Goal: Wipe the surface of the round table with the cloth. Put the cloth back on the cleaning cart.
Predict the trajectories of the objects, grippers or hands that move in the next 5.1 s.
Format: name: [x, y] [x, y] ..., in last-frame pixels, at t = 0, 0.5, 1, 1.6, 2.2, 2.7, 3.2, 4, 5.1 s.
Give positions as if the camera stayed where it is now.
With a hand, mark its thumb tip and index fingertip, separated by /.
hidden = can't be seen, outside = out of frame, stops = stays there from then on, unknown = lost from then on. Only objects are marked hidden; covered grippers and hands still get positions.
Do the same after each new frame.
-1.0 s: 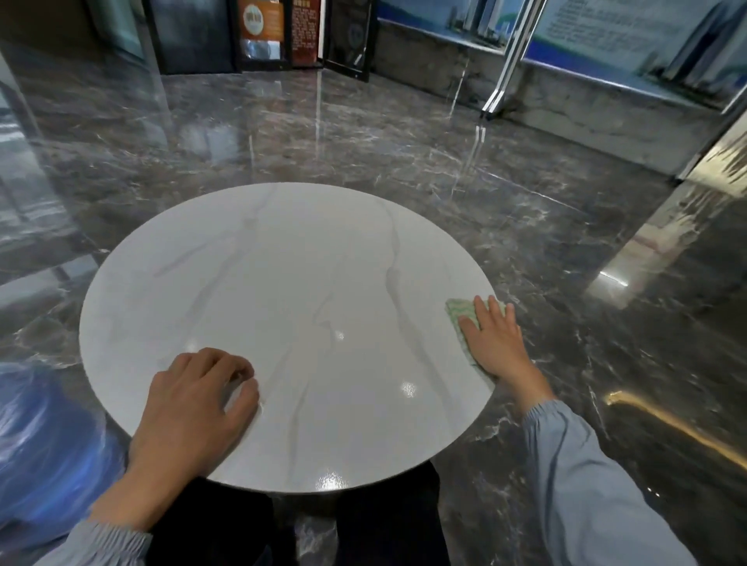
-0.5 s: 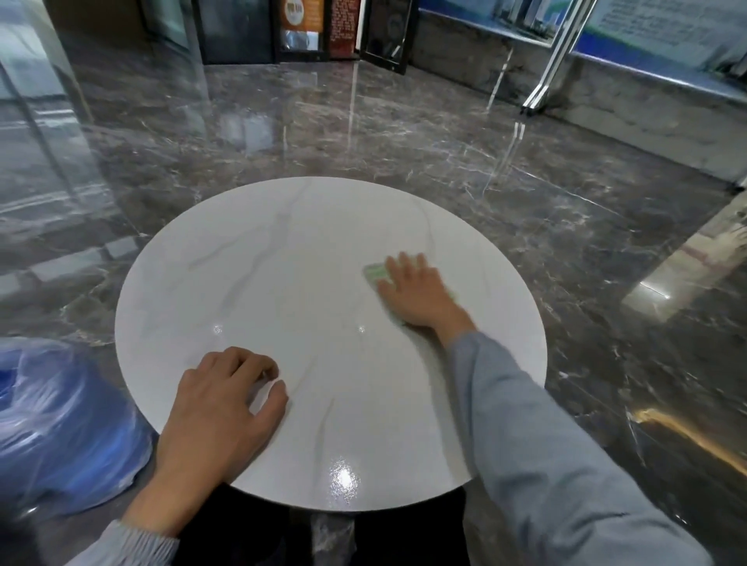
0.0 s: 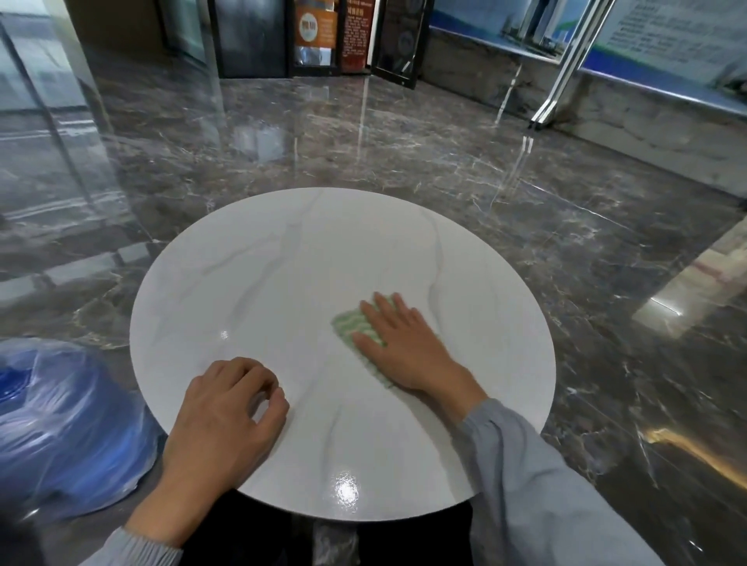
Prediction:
green wavy-striped cloth: [369, 343] [366, 444] [440, 397] [365, 464] [384, 471] [427, 487] [550, 467] outside hidden
left hand: [275, 393]/[272, 398] [271, 393]/[269, 398] [270, 395]/[268, 398] [287, 411]/[288, 402] [326, 494]/[348, 456] [379, 475]/[395, 469] [506, 397]/[513, 420] outside unknown
right hand: [358, 335]/[364, 301] [344, 465]/[341, 402] [427, 388]/[438, 347] [337, 475]/[348, 404] [379, 551]/[370, 491] [495, 480]/[488, 471] [636, 449]/[619, 447] outside unknown

